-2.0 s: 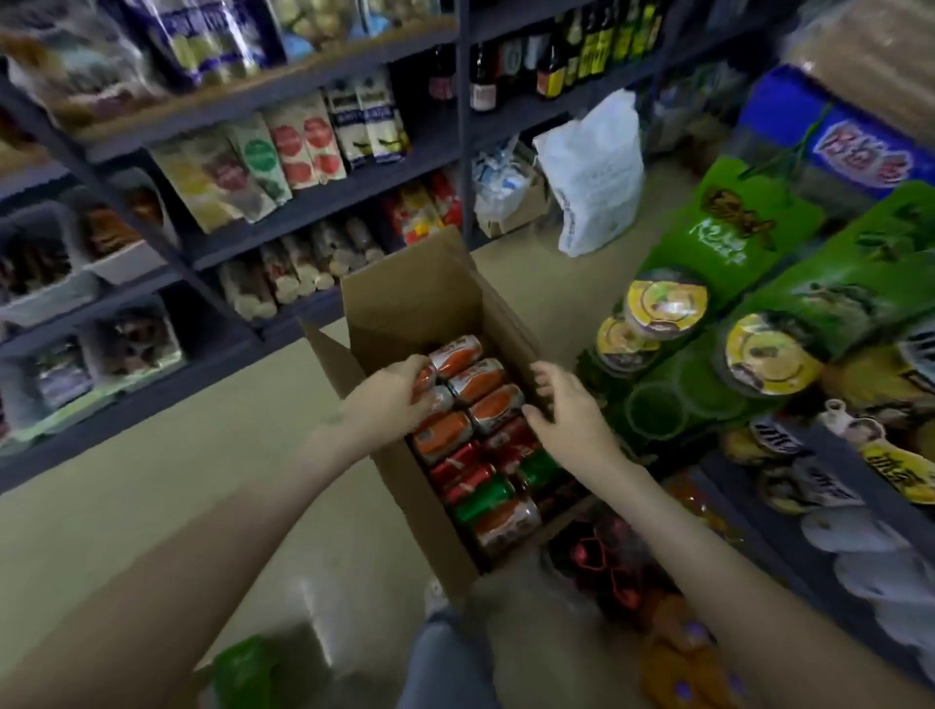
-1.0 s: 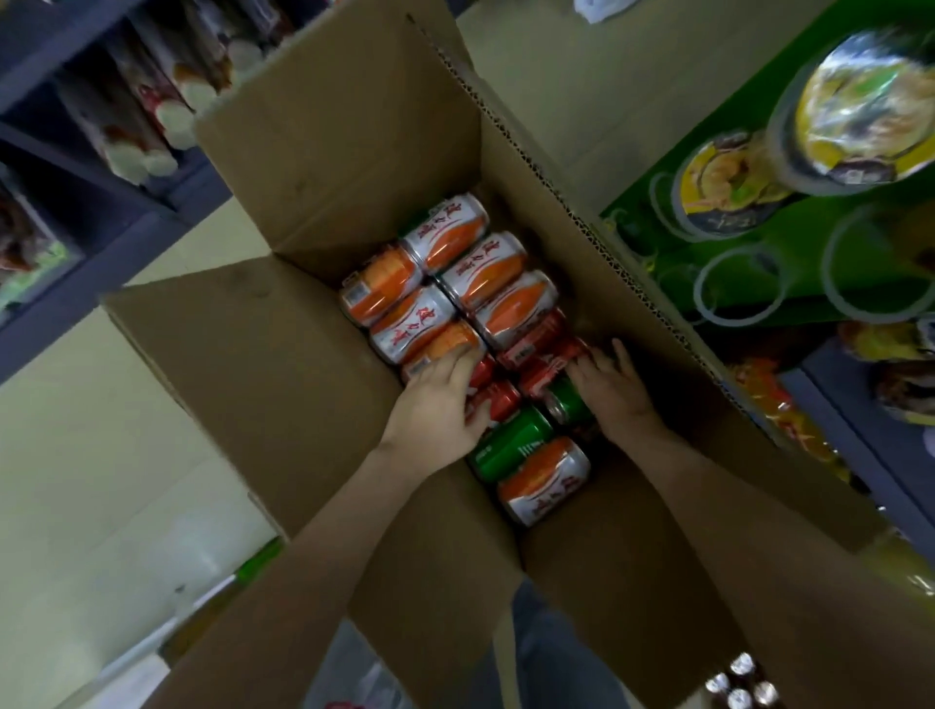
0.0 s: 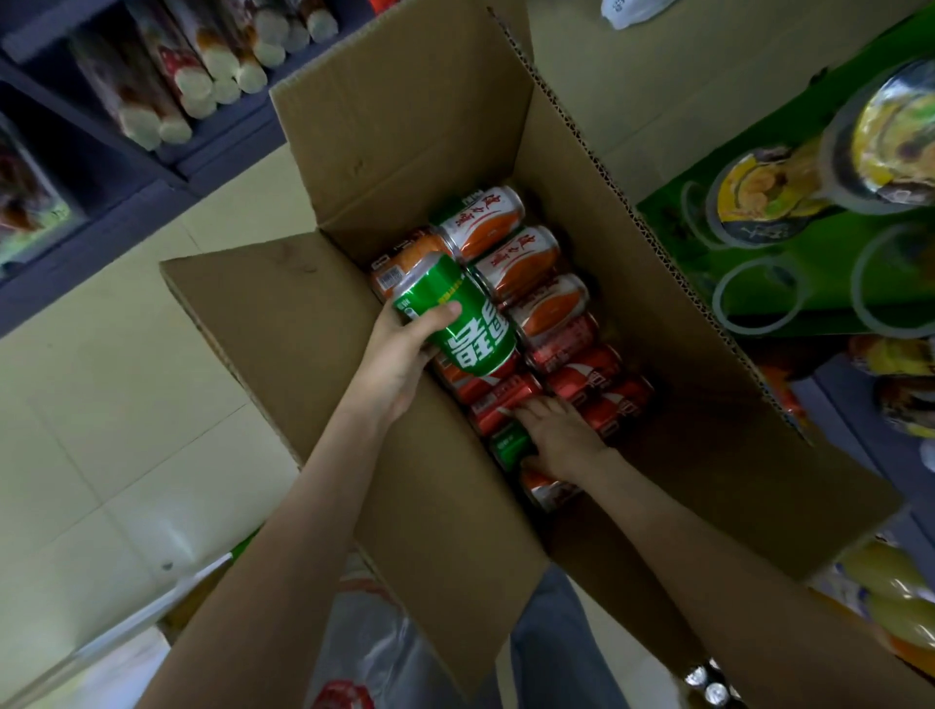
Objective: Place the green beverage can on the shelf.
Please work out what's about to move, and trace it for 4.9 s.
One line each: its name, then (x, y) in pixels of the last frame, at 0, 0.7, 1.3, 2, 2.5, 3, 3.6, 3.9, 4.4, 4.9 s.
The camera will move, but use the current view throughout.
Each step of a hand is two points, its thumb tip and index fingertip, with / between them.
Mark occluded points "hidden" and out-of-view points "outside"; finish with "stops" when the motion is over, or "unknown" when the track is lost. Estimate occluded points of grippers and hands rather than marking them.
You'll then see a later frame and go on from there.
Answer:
green soda can: (457, 317) (456, 334) (462, 341) (511, 354) (904, 522) hidden hidden hidden hidden hidden
green soda can: (513, 444) (513, 444) (525, 433) (584, 391) outside hidden hidden hidden hidden hidden
left hand: (464, 311)/(445, 282) (461, 337)/(445, 293) (480, 355)/(452, 301) (524, 344)/(505, 304) outside/(901, 408) unknown
right hand: (522, 457)/(507, 400) (562, 449)/(495, 412) (520, 431)/(558, 401) (569, 379)/(610, 369) outside/(933, 582) unknown

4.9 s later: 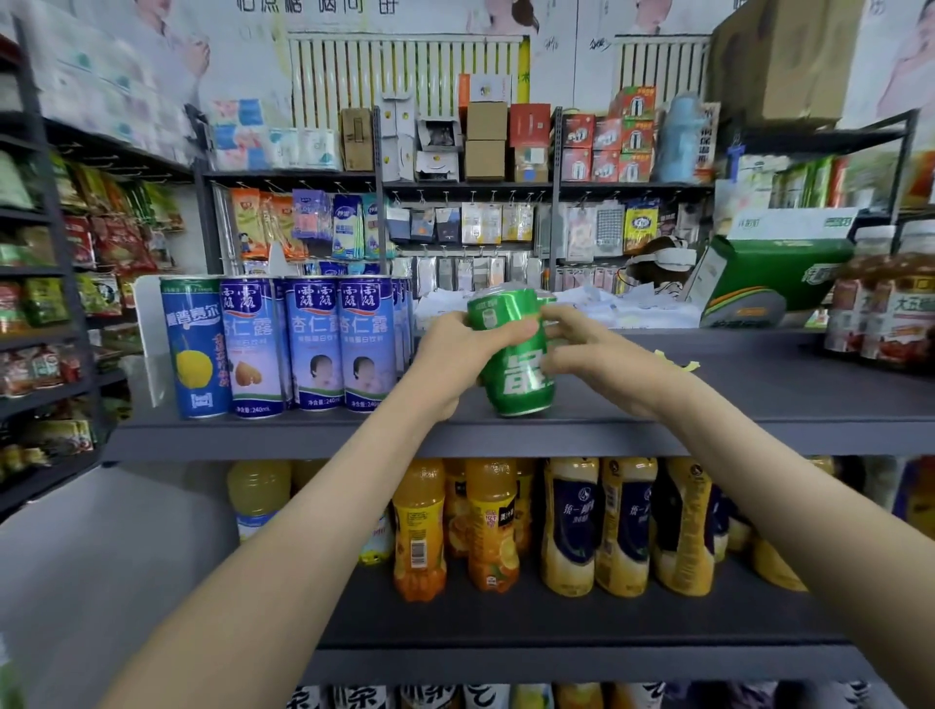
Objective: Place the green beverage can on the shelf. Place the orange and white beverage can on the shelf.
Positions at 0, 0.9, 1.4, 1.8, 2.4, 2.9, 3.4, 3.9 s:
green soda can: (513, 352) (537, 345) hidden hidden hidden hidden hidden hidden
left hand: (536, 333)/(514, 325) (535, 365)/(506, 328) outside unknown
right hand: (533, 363)/(525, 316) (529, 381)/(563, 315) outside outside outside outside outside outside

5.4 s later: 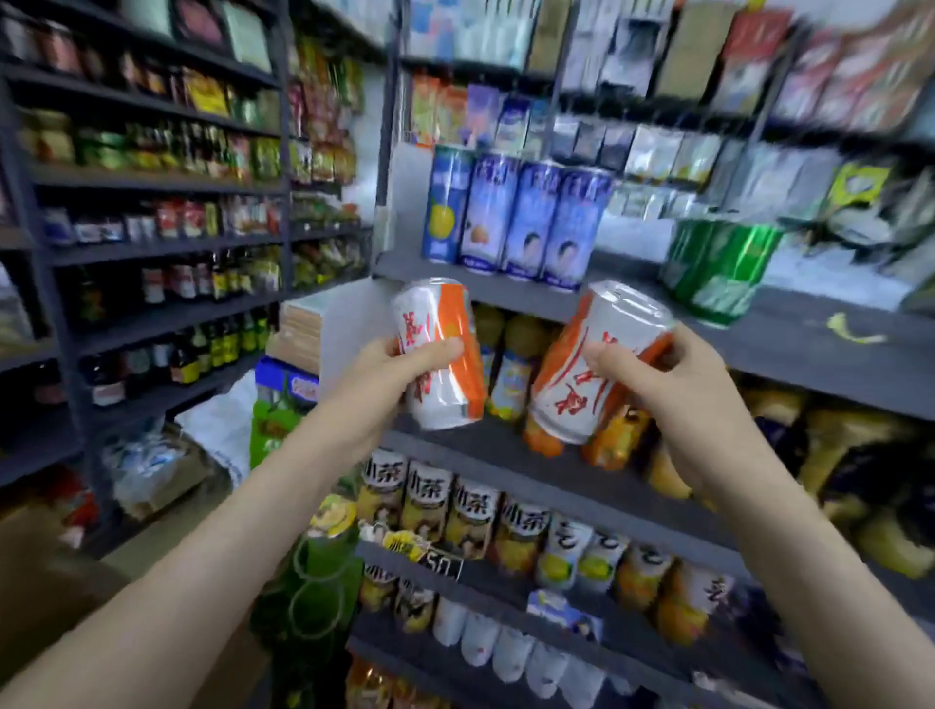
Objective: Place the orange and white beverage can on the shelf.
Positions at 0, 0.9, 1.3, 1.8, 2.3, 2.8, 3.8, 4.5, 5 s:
orange and white can: (440, 352) (511, 142) (511, 121) (516, 143) (510, 141) (613, 168) (621, 244) stops
orange and white can: (599, 363) (621, 251) (622, 253) (621, 251) (618, 247) hidden hidden hidden hidden
left hand: (468, 360)/(458, 348) (538, 151)/(526, 115) (526, 137)/(533, 101) (536, 157)/(536, 126) (531, 162)/(524, 122) (644, 190)/(626, 150) (584, 218)/(580, 171) (562, 227)/(577, 163) (562, 225)/(576, 159)
right hand: (583, 350)/(602, 331) (601, 226)/(628, 220) (605, 243)/(633, 195) (623, 240)/(621, 196) (622, 238)/(620, 196) (676, 65)/(670, 46) (599, 245)/(638, 200) (605, 260)/(633, 194) (618, 258)/(631, 198)

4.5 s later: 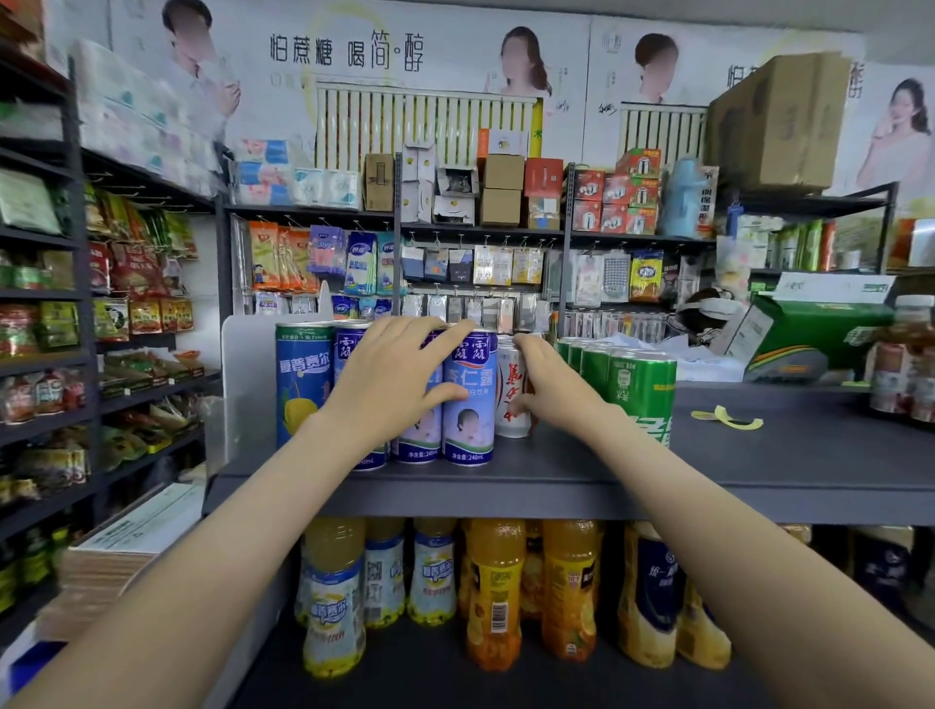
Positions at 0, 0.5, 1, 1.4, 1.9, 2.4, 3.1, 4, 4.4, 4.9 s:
left hand: (456, 391)/(456, 321) (456, 390)/(454, 317) (457, 390)/(458, 319) (451, 458)/(445, 398) outside unknown
right hand: (507, 408)/(514, 334) (517, 399)/(512, 336) (515, 391)/(512, 321) (531, 443)/(539, 377) outside unknown

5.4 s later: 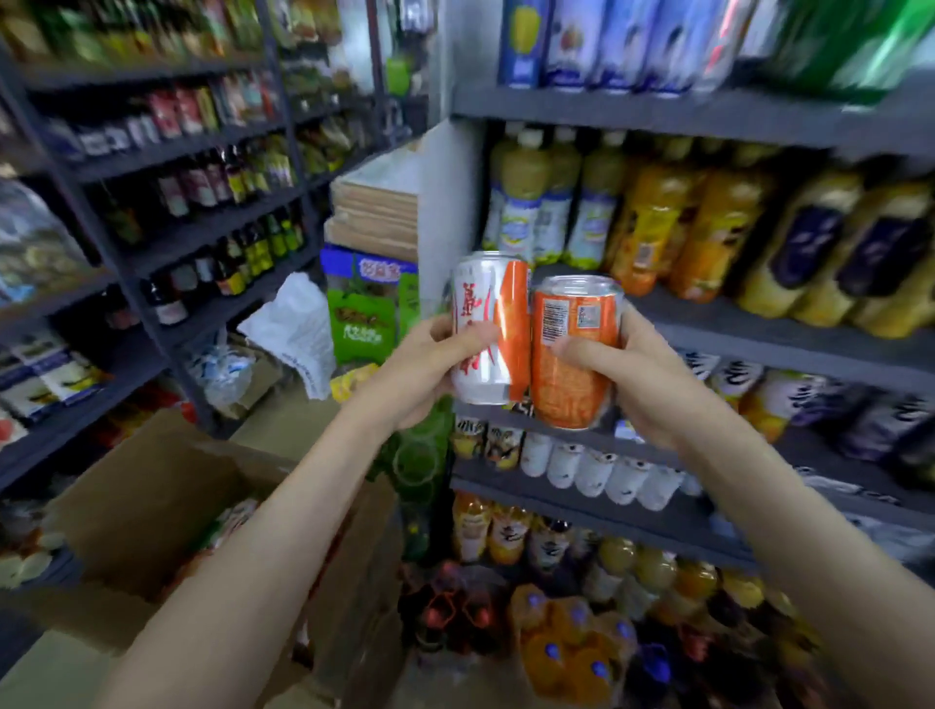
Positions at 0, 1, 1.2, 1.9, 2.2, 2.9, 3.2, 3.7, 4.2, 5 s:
orange and white can: (491, 329) outside outside outside outside outside outside outside (763, 30) (728, 38)
orange and white can: (574, 351) (733, 42) (726, 47) (714, 47) (736, 47) (733, 48) (709, 48) (711, 38) (713, 24) hidden
left hand: (500, 344)/(494, 337) outside outside outside outside outside outside (748, 25)/outside outside (674, 45)/outside
right hand: (547, 354)/(560, 311) (716, 16)/outside (705, 31)/outside (695, 49)/(725, 20) (712, 47)/(750, 31) (720, 42)/(752, 19) (693, 46)/(720, 27) outside (745, 17)/outside (707, 63)/outside

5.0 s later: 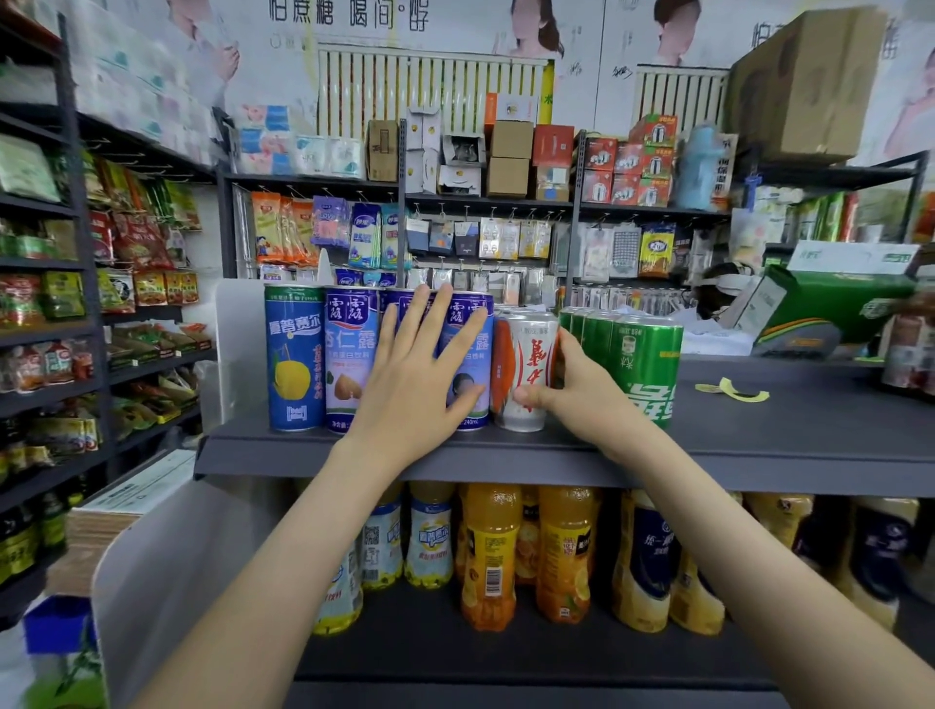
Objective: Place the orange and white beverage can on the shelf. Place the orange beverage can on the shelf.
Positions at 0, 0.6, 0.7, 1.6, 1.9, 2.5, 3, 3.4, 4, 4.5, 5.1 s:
orange and white can: hidden hidden hidden hidden outside outside outside hidden hidden outside (260, 572)
orange and white can: hidden hidden hidden outside outside outside outside outside outside outside (527, 594)
left hand: (474, 375)/(475, 302) (384, 584)/(373, 511) outside/(288, 639) unknown
right hand: (510, 390)/(527, 326) (421, 581)/(442, 491) outside/(358, 602) outside outside outside outside outside outside outside (493, 638)/(490, 511)

